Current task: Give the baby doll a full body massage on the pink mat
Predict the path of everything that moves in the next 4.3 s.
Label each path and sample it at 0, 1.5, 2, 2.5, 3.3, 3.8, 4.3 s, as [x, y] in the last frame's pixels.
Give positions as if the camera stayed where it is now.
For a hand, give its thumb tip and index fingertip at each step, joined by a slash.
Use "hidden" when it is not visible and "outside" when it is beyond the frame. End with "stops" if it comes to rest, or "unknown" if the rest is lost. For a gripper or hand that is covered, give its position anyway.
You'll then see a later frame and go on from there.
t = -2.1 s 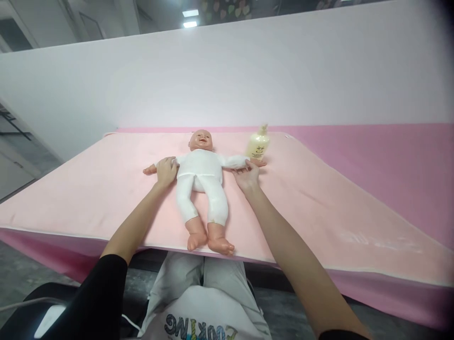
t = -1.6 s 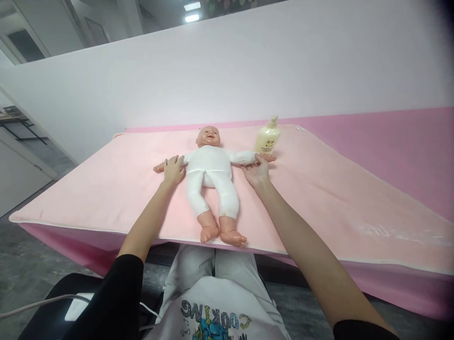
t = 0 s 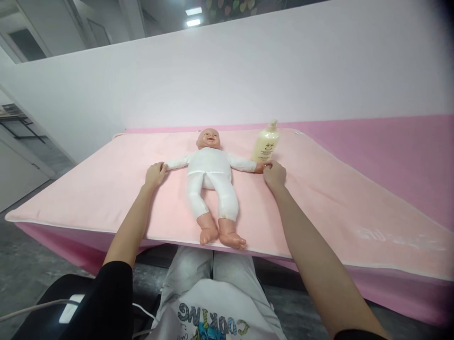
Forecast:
left hand: [166, 165]/[166, 167] [191, 175]/[195, 173] [221, 231]/[225, 231] [223, 168]/[224, 167] [190, 160]/[189, 152] [203, 163]/[202, 159] [193, 199]/[198, 194]
right hand: [267, 168]/[263, 164] [258, 163]/[262, 163] [240, 160]/[250, 156] unknown

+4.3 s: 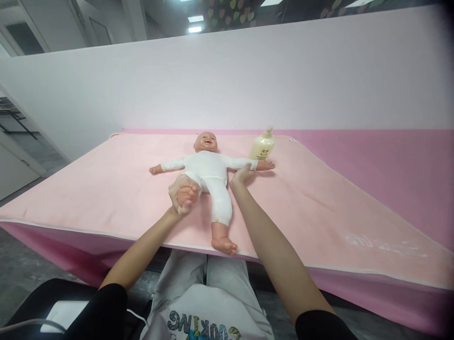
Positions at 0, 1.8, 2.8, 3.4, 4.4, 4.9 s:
left hand: [189, 202]/[194, 197] [183, 197]/[190, 197] [183, 202]/[191, 190] [190, 159]/[196, 158] [180, 189]/[190, 192] [186, 159]/[195, 163]
right hand: [253, 165]/[248, 163] [250, 160]/[249, 162] [250, 165]/[246, 165] [218, 161]/[220, 153] [246, 164]/[242, 165] [221, 163]/[222, 154]

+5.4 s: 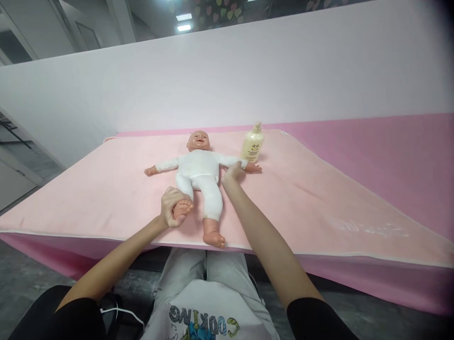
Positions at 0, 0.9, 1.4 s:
left hand: [183, 213]/[191, 205] [175, 188]/[186, 186] unknown

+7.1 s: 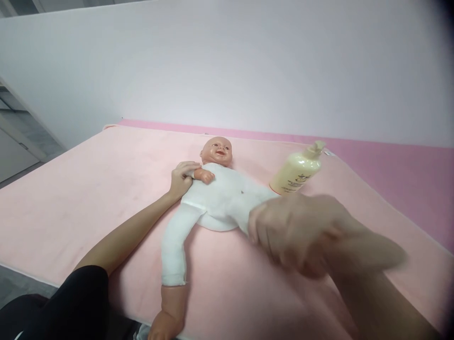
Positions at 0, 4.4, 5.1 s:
left hand: [189, 174]/[197, 165] [166, 155]/[152, 148] [160, 158]/[160, 155]

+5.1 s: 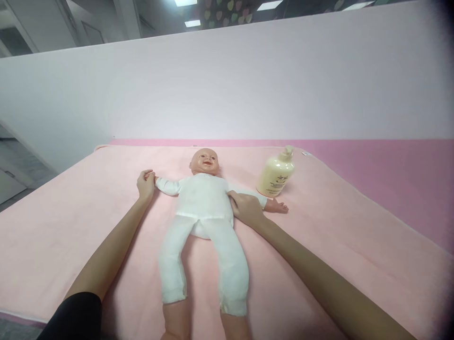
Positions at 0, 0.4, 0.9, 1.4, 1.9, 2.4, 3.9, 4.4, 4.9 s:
left hand: [153, 175]/[153, 171] [152, 176]/[155, 173] [143, 182]/[137, 175] [148, 188]/[146, 177] [151, 185]/[148, 178] [152, 188]/[147, 179] [143, 182]/[147, 180] stops
right hand: [231, 199]/[228, 197] [234, 203]/[231, 201] [292, 200]/[287, 197] [274, 199]/[274, 196] [274, 197]/[276, 198] [272, 199]/[275, 200] stops

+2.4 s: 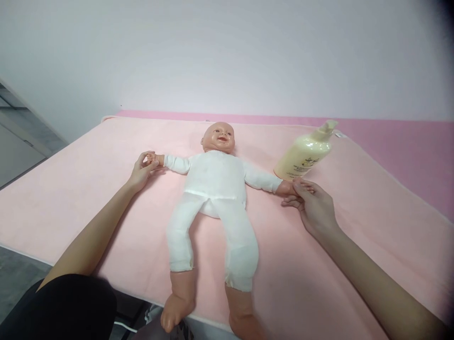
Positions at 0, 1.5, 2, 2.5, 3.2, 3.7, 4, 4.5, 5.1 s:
left hand: [159, 162]/[155, 153] [150, 156]/[154, 154] [150, 159]/[153, 157] [149, 159]/[156, 157] [148, 156]/[154, 160] [155, 158]/[157, 154] [146, 152]/[156, 154] [154, 157]/[156, 156] [139, 150]/[154, 155]
right hand: [293, 181]/[295, 182] [290, 183]/[293, 184] [290, 182]/[292, 184] [289, 183]/[291, 184] [289, 182]/[291, 184] [294, 180]/[292, 184] [305, 177]/[295, 185] [288, 182]/[291, 183] [307, 178]/[293, 187]

